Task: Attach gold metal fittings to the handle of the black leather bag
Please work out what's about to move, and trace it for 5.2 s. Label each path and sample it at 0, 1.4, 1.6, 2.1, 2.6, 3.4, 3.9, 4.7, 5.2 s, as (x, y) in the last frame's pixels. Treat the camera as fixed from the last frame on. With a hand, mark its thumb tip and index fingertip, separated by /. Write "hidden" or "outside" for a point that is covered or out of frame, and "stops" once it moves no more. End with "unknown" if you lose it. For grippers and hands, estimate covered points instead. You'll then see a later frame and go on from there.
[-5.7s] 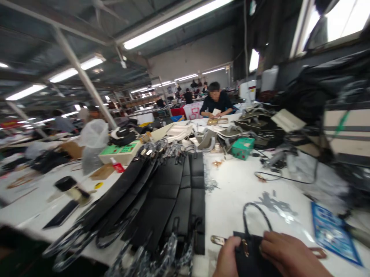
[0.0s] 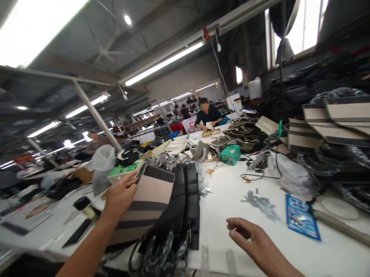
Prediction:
black leather bag panel with plastic-wrapped handle: hidden outside outside (243, 233) (239, 226) (233, 227) stops
small gold metal fitting: hidden hidden hidden hidden (246, 177) (226, 213) stops
right hand: (232, 232)/(227, 226) outside (274, 273)/(265, 274) (257, 194)/(256, 192) (250, 180)/(249, 177) (228, 211)/(230, 216) (228, 212)/(232, 218) stops

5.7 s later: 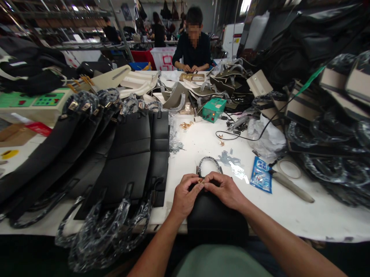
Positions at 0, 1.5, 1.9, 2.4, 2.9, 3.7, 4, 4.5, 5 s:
black leather bag panel with plastic-wrapped handle: (214, 213) (214, 213) (214, 213) (214, 213) (214, 213) (227, 212) (229, 211) (218, 208) (213, 207)
small gold metal fitting: (201, 181) (201, 178) (202, 179) (201, 180) (199, 178) (227, 186) (225, 190) (224, 184) (217, 184)
left hand: (201, 185)/(203, 182) (199, 183)/(200, 181) (199, 183)/(200, 181) (197, 184)/(199, 184) (196, 182)/(195, 181) (207, 189)/(196, 175) (208, 187)/(211, 187) (202, 186)/(208, 186) (202, 185)/(208, 185)
right hand: (205, 185)/(206, 188) (204, 180)/(201, 178) (203, 182)/(201, 179) (203, 181)/(200, 181) (201, 182)/(200, 184) (230, 188)/(226, 184) (229, 191)/(224, 185) (228, 187)/(220, 181) (221, 186)/(213, 183)

